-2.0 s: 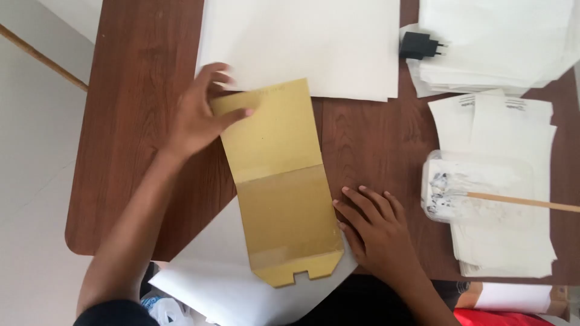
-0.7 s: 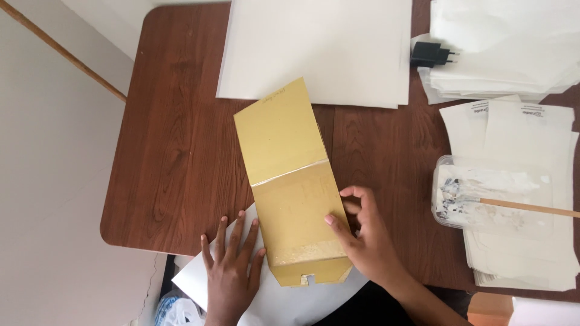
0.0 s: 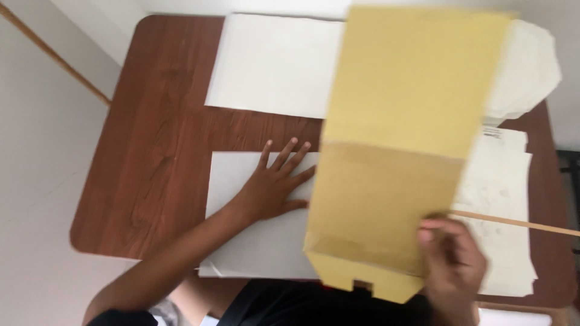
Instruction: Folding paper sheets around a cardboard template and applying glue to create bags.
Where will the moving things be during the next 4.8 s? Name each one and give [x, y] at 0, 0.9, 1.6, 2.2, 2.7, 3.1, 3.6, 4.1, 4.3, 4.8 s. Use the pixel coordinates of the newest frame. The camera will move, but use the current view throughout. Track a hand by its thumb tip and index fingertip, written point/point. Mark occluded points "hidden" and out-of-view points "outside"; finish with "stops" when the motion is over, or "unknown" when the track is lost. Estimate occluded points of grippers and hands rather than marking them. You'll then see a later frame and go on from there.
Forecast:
yellow cardboard template: [394, 158] [329, 154] [325, 157] [322, 158] [319, 157] [316, 157] [314, 159] [314, 154] stops
white paper sheet: [290, 222] [260, 204] [268, 199] stops
left hand: [310, 205]/[317, 168] [277, 180]/[272, 146] [272, 172]/[271, 145] [271, 173]/[272, 145] [271, 172]/[272, 144] [267, 169]/[270, 142] [266, 169]/[274, 153] [281, 184]/[279, 140] [280, 185]/[277, 140] [278, 179]/[275, 141]
right hand: [424, 233]/[426, 226] [357, 192]/[356, 189] [350, 194]/[364, 176] [346, 196]/[358, 179] [344, 195]/[350, 174] [343, 194]/[347, 176] [340, 196]/[343, 179] [322, 238]/[340, 188] [325, 233]/[342, 188] [327, 229]/[342, 190]

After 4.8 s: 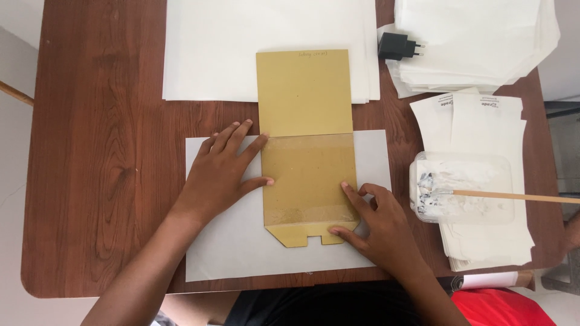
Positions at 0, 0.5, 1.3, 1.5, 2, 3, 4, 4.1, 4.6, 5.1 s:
white paper sheet: [268, 206] [268, 206] [261, 205] [262, 206] [262, 204] [259, 206] [295, 213] [304, 213] [327, 204] [317, 204]
left hand: [273, 181]/[264, 137] [247, 172]/[226, 130] [214, 176]/[213, 131] [213, 172]/[227, 158] [209, 176]/[218, 178] [209, 178]/[212, 182] [319, 180]/[322, 175] [335, 176]/[331, 176] [324, 206]/[342, 155] [316, 226]/[327, 175]
right hand: [334, 228]/[346, 185] [333, 229]/[345, 189] [336, 229]/[345, 185] [335, 226]/[346, 184] [328, 242]/[333, 205] [327, 241]/[340, 221] [351, 263]/[346, 236] [353, 264]/[349, 237] [363, 259]/[359, 237] [364, 256]/[361, 240]

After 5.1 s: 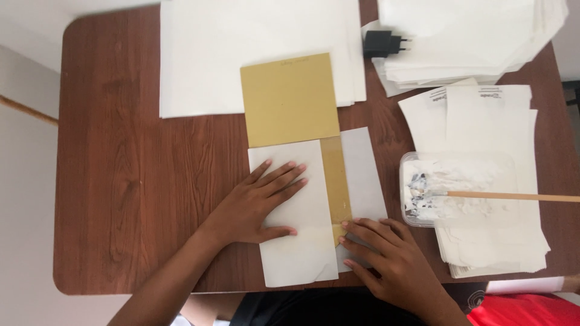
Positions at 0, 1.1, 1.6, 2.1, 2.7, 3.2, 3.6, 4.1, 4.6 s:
left hand: [297, 231]/[306, 180] [290, 221]/[288, 157] [287, 236]/[284, 152] [290, 233]/[284, 153] [288, 212]/[283, 155] [289, 213]/[288, 158] [307, 210]/[287, 155] [312, 208]/[303, 160] [310, 208]/[301, 155]
right hand: [346, 261]/[343, 245] [314, 253]/[304, 230] [311, 276]/[303, 233] [283, 315]/[265, 264] [275, 318]/[254, 258] outside/[272, 297] [340, 293]/[342, 261] [367, 255]/[385, 235] [358, 236]/[356, 225]

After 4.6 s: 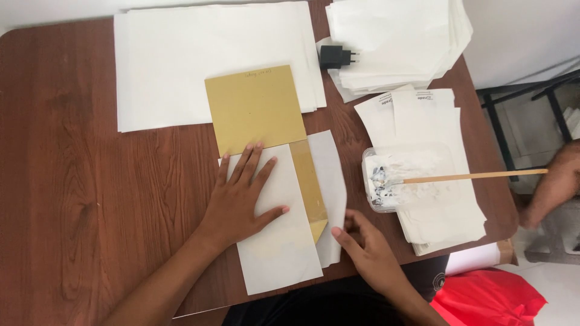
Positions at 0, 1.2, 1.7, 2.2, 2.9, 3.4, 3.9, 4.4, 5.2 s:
yellow cardboard template: [262, 136] [262, 136] [262, 136] [262, 136] [262, 136] [262, 136] [249, 180] [244, 184] [261, 174]
white paper sheet: [276, 213] [268, 218] [273, 220] [271, 223] [271, 228] [256, 240] [217, 255] [216, 260] [225, 244]
left hand: [287, 207]/[274, 158] [289, 206]/[273, 156] [279, 198]/[266, 156] [270, 190]/[258, 150] [256, 178]/[251, 157] [190, 203]/[209, 175] [160, 196]/[157, 215] [173, 220]/[170, 219] [164, 205]/[162, 208]
right hand: [334, 228]/[330, 219] [294, 245]/[305, 255] [341, 233]/[353, 239] [330, 217]/[339, 200] [329, 217]/[339, 189] [319, 224]/[319, 212] [273, 229]/[305, 197] [289, 223]/[294, 209] [271, 274]/[266, 212]

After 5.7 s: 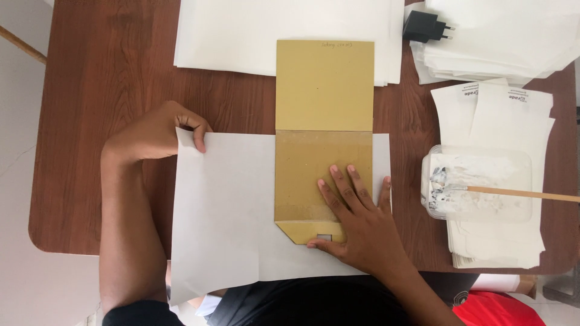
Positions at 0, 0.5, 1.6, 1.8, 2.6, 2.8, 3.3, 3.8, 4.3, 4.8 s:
yellow cardboard template: [324, 141] [325, 141] [327, 142] [325, 140] [324, 143] [324, 144] [336, 136] stops
white paper sheet: [263, 206] [264, 208] [265, 210] [263, 209] [263, 210] [262, 209] [264, 211] [260, 211] [345, 203] [353, 211]
left hand: [191, 149]/[195, 158] [211, 153]/[215, 144] [216, 152]/[227, 148] [216, 152]/[226, 150] [214, 152]/[223, 148] [212, 150]/[223, 149] [215, 150]/[225, 147] [205, 269]/[201, 256] [372, 271]/[365, 267] [382, 283]/[367, 261]
right hand: [306, 245]/[320, 182] [311, 248]/[321, 183] [345, 239]/[331, 242] [335, 247]/[335, 248] [351, 238]/[348, 236] [351, 240]/[347, 237] [352, 242]/[348, 239] [355, 248]/[356, 233] [388, 235]/[372, 220] [381, 233]/[374, 225]

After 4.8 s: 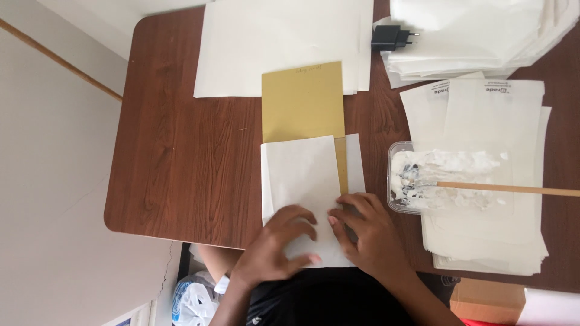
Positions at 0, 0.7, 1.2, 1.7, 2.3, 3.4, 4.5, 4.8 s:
yellow cardboard template: [304, 129] [309, 131] [309, 139] [305, 143] [294, 157] [273, 166] [293, 151] [288, 154]
white paper sheet: [304, 197] [311, 202] [309, 210] [303, 217] [292, 228] [280, 236] [290, 227] [288, 229]
left hand: [321, 258]/[314, 241] [274, 174]/[268, 182] [278, 166]/[268, 156] [270, 165]/[261, 154] [243, 196]/[250, 195] [258, 215]/[260, 196] [267, 222]/[256, 230] [263, 224]/[267, 213]
right hand: [332, 218]/[330, 212] [332, 215]/[345, 224] [331, 214]/[349, 178] [325, 220]/[344, 181] [345, 200]/[341, 211] [308, 219]/[310, 187] [347, 173]/[338, 184] [342, 172]/[328, 179]

